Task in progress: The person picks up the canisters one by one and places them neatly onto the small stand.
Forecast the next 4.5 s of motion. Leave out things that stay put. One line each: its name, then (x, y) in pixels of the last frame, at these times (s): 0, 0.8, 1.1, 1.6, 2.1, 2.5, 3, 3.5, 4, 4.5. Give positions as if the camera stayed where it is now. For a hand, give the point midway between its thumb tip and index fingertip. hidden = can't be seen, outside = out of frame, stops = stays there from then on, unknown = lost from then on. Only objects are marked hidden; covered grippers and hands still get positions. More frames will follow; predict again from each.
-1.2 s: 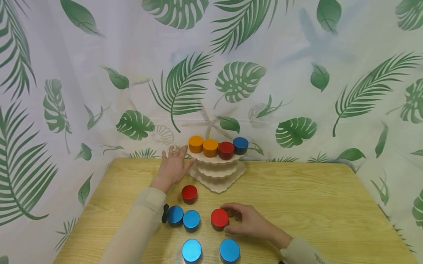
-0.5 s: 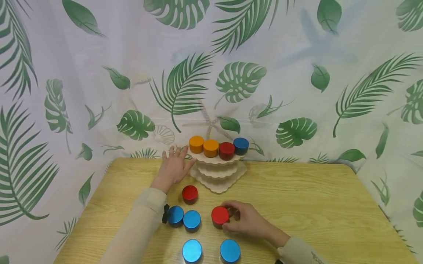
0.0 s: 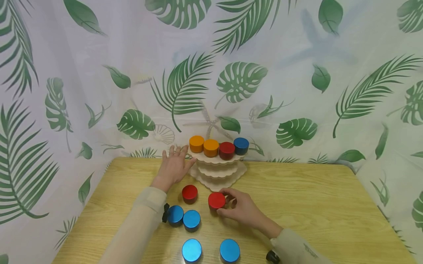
red metal canister: (217, 202) (209, 180) (210, 176) (210, 172) (211, 170) (209, 169) stops
right hand: (223, 196) (217, 175) (218, 172) (217, 168) (221, 168) (218, 167) (216, 167) (215, 166) (219, 168) (214, 179)

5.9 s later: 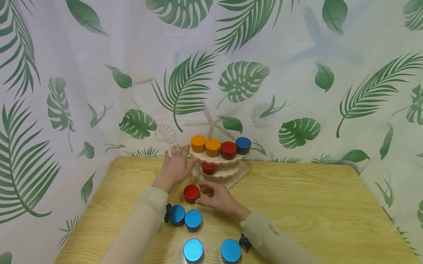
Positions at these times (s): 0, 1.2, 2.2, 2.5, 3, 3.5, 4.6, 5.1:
red metal canister: (192, 194) (192, 194) (198, 195) (203, 195) (212, 190) (218, 181) (223, 175) (223, 174)
right hand: (205, 187) (202, 188) (208, 189) (212, 188) (219, 185) (226, 177) (230, 171) (231, 171)

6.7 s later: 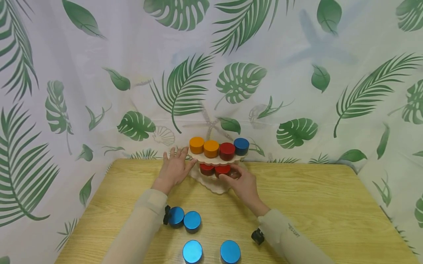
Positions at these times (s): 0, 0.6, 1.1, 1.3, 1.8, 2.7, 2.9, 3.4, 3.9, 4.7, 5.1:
blue metal canister: (230, 252) (230, 252) (230, 252) (230, 252) (230, 252) (230, 252) (230, 252) (230, 252) (230, 252) (230, 245) (235, 218)
right hand: (230, 167) (228, 166) (230, 167) (230, 167) (231, 172) (236, 214) (235, 223) (235, 233) (234, 236) (234, 234) (239, 210)

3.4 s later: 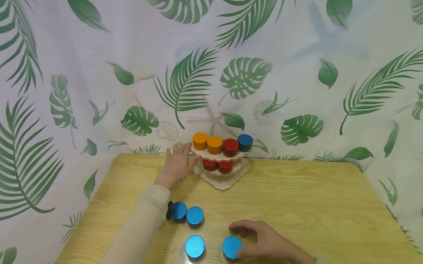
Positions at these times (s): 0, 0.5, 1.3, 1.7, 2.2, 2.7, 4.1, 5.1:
blue metal canister: (232, 248) (232, 248) (232, 241) (237, 215) (239, 195) (242, 179) (241, 167) (240, 164)
right hand: (238, 230) (237, 233) (237, 231) (242, 207) (244, 189) (247, 174) (247, 162) (244, 159)

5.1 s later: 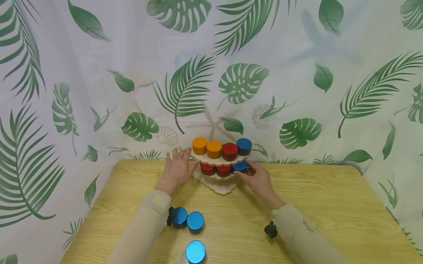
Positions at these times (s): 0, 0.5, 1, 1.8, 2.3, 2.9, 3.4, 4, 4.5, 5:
right hand: (244, 163) (246, 164) (246, 164) (256, 154) (254, 149) stops

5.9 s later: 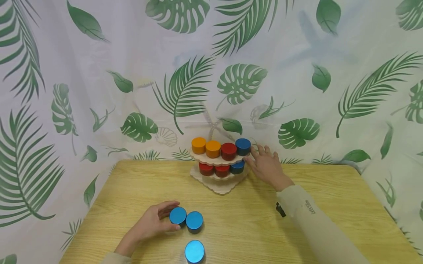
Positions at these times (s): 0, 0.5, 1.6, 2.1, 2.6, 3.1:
blue metal canister: (178, 217) (178, 217) (191, 191) (195, 185) (198, 183) (200, 181)
left hand: (189, 207) (190, 208) (201, 184) (205, 179) (207, 177) (210, 176)

